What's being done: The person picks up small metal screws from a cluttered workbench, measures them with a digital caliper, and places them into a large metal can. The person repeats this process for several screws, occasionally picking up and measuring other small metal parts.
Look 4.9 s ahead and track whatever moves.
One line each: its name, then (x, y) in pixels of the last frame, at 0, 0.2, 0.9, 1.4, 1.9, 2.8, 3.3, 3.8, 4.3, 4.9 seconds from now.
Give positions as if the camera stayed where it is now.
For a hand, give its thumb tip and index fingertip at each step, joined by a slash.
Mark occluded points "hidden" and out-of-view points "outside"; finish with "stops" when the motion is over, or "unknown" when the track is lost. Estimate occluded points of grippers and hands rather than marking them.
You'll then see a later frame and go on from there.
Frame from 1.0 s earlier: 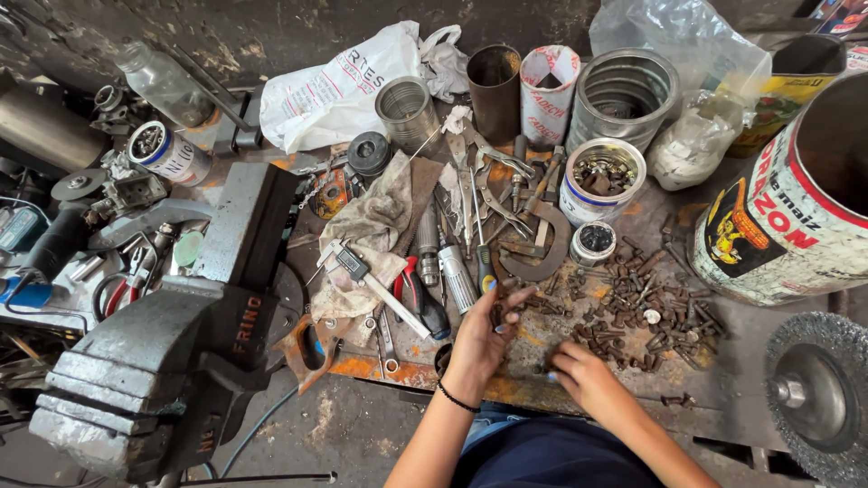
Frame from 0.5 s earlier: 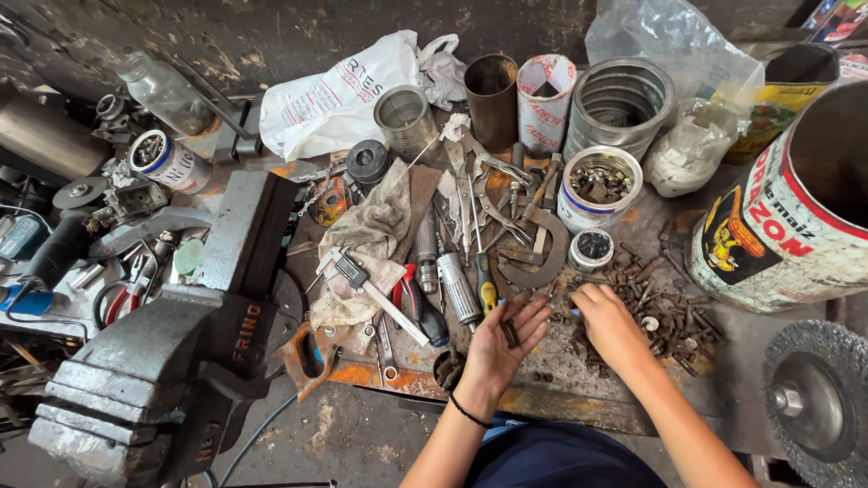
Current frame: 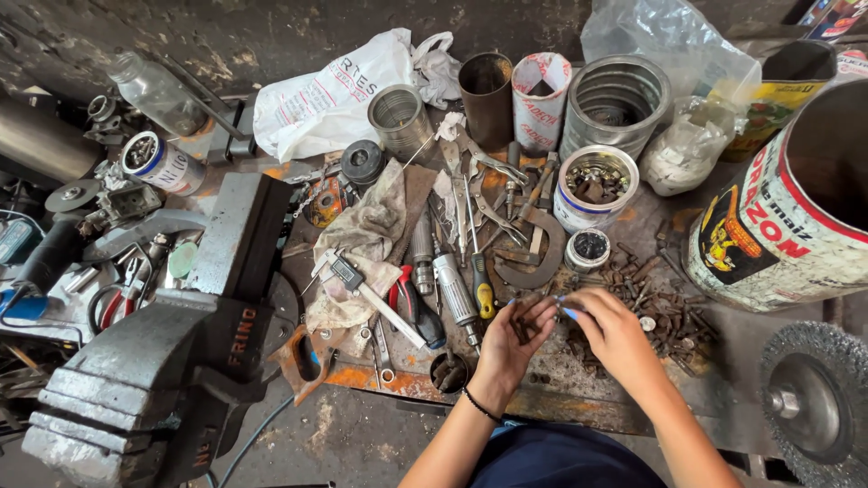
left hand: (516, 302)/(540, 296) (510, 302)/(539, 300) (519, 310)/(547, 308) (520, 312)/(545, 309) (518, 310)/(542, 304) (510, 284)/(530, 291) outside outside (617, 269)/(628, 250) (545, 395)/(561, 370)
right hand: (573, 319)/(563, 303) (586, 350)/(575, 332) (607, 296)/(604, 280) (607, 297)/(598, 284) (602, 295)/(602, 288) (584, 399)/(571, 361) (578, 409)/(586, 399) (618, 375)/(625, 366) (680, 261)/(683, 244) (605, 397)/(599, 376)

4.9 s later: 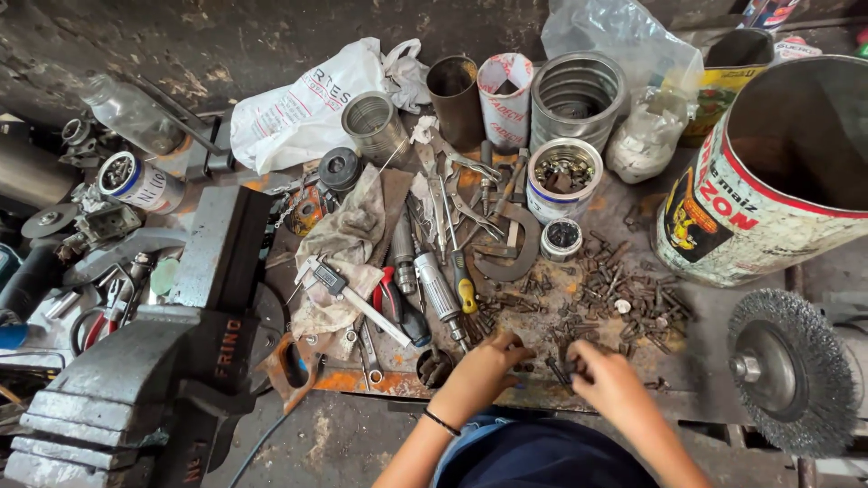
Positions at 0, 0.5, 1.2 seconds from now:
long dark screw: (556, 370) (537, 369) (508, 367)
left hand: (517, 381)/(532, 355) (507, 369)/(509, 355) (508, 345)/(507, 336)
right hand: (576, 379)/(569, 359) (525, 369)/(522, 344) (615, 364)/(619, 354)

